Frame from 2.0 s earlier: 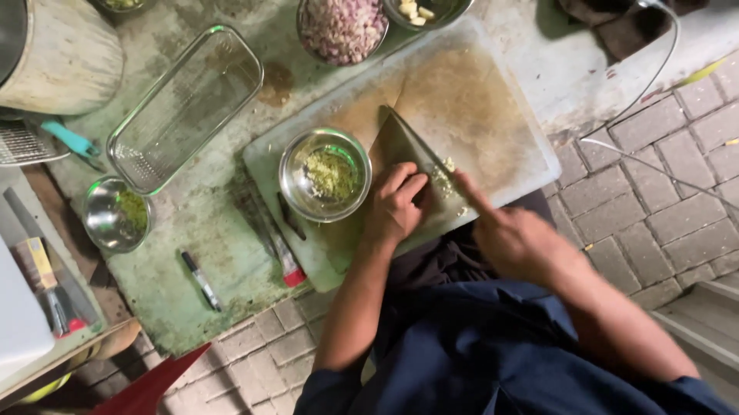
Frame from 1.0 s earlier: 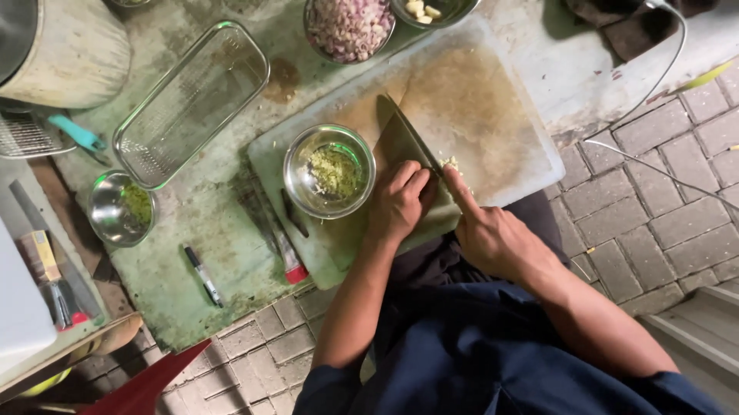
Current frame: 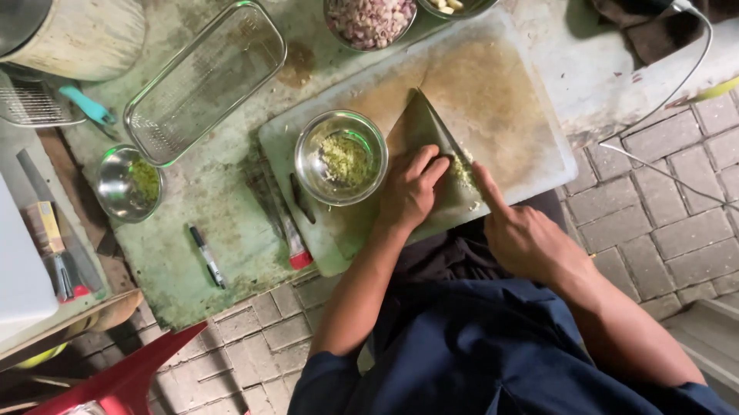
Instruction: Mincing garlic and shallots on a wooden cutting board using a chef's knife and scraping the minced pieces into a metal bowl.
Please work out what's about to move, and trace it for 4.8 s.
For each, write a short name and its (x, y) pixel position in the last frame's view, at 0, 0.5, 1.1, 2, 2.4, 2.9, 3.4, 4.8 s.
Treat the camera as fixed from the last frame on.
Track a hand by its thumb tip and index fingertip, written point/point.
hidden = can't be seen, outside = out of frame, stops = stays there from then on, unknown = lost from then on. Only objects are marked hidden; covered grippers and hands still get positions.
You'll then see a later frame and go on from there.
chef's knife with black handle: (457, 150) (442, 142) (415, 143) (311, 128) (321, 131) (340, 125) (347, 139) (326, 190)
left hand: (439, 166)/(446, 164) (444, 168)/(443, 170) (378, 163)/(369, 124) (311, 130)/(311, 118) (336, 154)/(334, 142) (345, 172)/(351, 166) (331, 165)/(331, 169) (377, 200)/(369, 186)
right hand: (495, 226)/(477, 164) (485, 213)/(463, 153) (459, 179)/(442, 163) (358, 148)/(345, 140) (370, 155)/(358, 144) (383, 147)/(372, 133) (412, 176)/(407, 149) (387, 202)/(390, 184)

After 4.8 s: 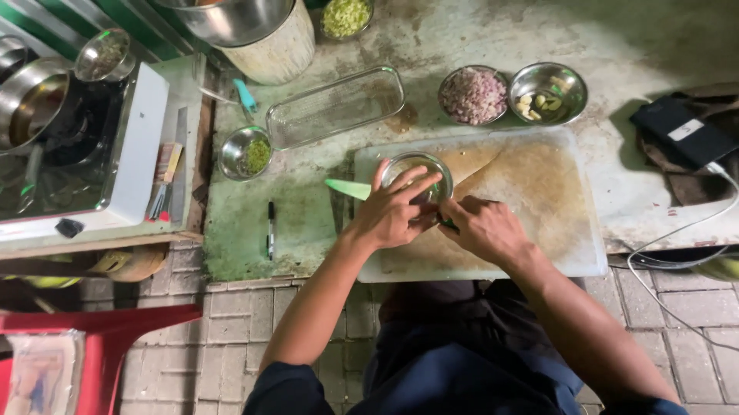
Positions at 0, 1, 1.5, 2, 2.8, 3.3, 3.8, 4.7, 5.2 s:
chef's knife with black handle: (398, 202) (599, 292) (560, 295) (544, 293) (546, 299) (514, 293) (502, 293) (453, 234) (551, 293)
pile of minced garlic: (489, 203) (489, 203) (489, 203) (516, 220) (520, 229) (497, 224) (484, 223) (421, 180) (415, 184)
left hand: (436, 220)/(432, 211) (456, 150)/(466, 151) (468, 162)/(462, 180) (492, 223)/(488, 232) (499, 258)/(512, 239) (496, 269)/(498, 235) (490, 238)/(484, 219) (441, 213)/(448, 187) (411, 186)/(415, 173)
right hand: (441, 228)/(449, 215) (627, 334)/(617, 308) (585, 323)/(573, 307) (574, 315)/(557, 301) (575, 330)/(563, 314) (535, 323)/(524, 301) (524, 322)/(512, 301) (483, 258)/(471, 245) (585, 333)/(571, 311)

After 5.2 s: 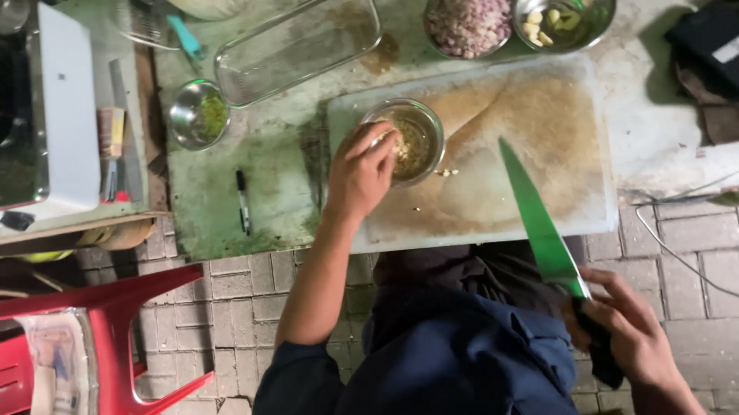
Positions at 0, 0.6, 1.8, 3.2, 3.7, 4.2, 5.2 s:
chef's knife with black handle: (554, 259) (507, 246) (477, 281) (612, 246) (601, 259) (632, 247) (585, 260)
left hand: (393, 147)/(397, 131) (390, 178)/(395, 169) (408, 230)/(410, 224) (367, 130)/(379, 140) (561, 7)/outside (561, 74)/(566, 47) (509, 209)/(518, 203)
right hand: (590, 304)/(575, 279) (542, 268)/(525, 250) (517, 299)/(493, 280) (637, 313)/(636, 270) (621, 322)/(613, 276) (642, 307)/(639, 264) (581, 306)/(592, 267)

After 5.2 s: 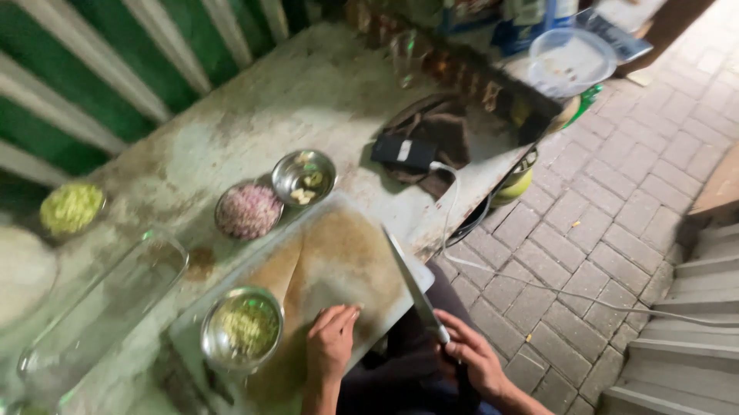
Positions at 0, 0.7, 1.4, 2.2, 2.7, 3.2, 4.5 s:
chef's knife with black handle: (427, 311) (373, 311) (376, 314) (372, 309) (369, 310) (373, 312) (396, 299)
left hand: (356, 314)/(357, 305) (355, 264)/(344, 243) (382, 242)/(369, 221) (382, 250)/(370, 227) (346, 295)/(346, 283) (350, 323)/(343, 312) (358, 310)/(345, 302)
right hand: (448, 347)/(437, 312) (398, 343)/(379, 327) (402, 343)/(379, 320) (398, 331)/(373, 317) (400, 342)/(377, 323) (407, 334)/(383, 312) (419, 352)/(401, 299)

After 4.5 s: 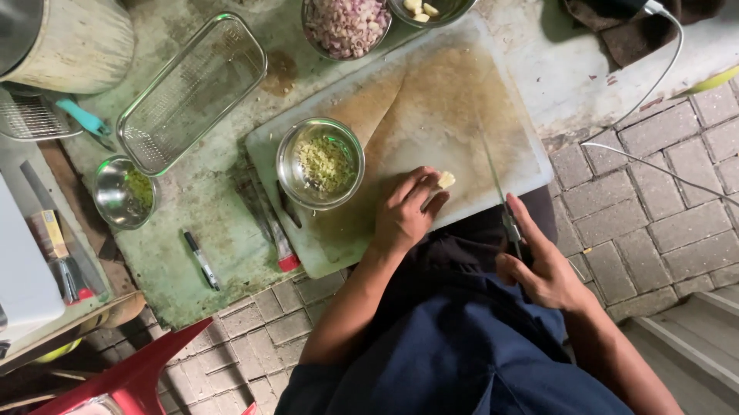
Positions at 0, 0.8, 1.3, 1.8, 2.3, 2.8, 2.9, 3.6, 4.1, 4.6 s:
chef's knife with black handle: (501, 194) (456, 189) (449, 169) (450, 176) (435, 147) (449, 170) (446, 166) (443, 156) (430, 140) (440, 154)
left hand: (451, 191)/(438, 177) (442, 188)/(446, 183) (443, 188)/(438, 194) (432, 182)/(439, 190) (426, 185)/(430, 198) (436, 178)/(444, 184) (434, 178)/(446, 181) (435, 172)/(429, 191) (430, 170)/(429, 190) (445, 177)/(429, 194)
right hand: (502, 257)/(507, 196) (488, 250)/(476, 208) (481, 226)/(462, 179) (481, 241)/(467, 191) (472, 204)/(456, 154) (480, 234)/(468, 181) (477, 231)/(465, 179) (477, 209)/(460, 163) (461, 200)/(447, 149) (475, 213)/(454, 163)

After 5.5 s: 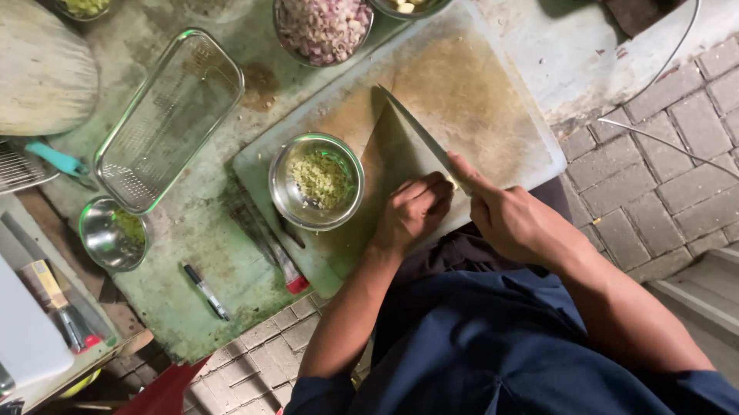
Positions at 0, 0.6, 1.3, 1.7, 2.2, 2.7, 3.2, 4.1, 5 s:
chef's knife with black handle: (436, 149) (440, 157) (449, 171) (439, 161) (438, 160) (441, 162) (427, 148) (424, 145) (435, 159)
left hand: (451, 189)/(441, 204) (443, 181)/(442, 197) (445, 187)/(435, 208) (436, 181)/(441, 197) (452, 197)/(431, 213) (437, 182)/(442, 198) (448, 186)/(449, 192) (439, 184)/(434, 207) (446, 185)/(437, 202)
right hand: (483, 204)/(452, 155) (485, 225)/(462, 172) (492, 231)/(466, 175) (480, 228)/(460, 174) (477, 220)/(453, 164) (480, 233)/(460, 175) (469, 205)/(442, 151) (463, 207)/(443, 157) (475, 228)/(457, 169)

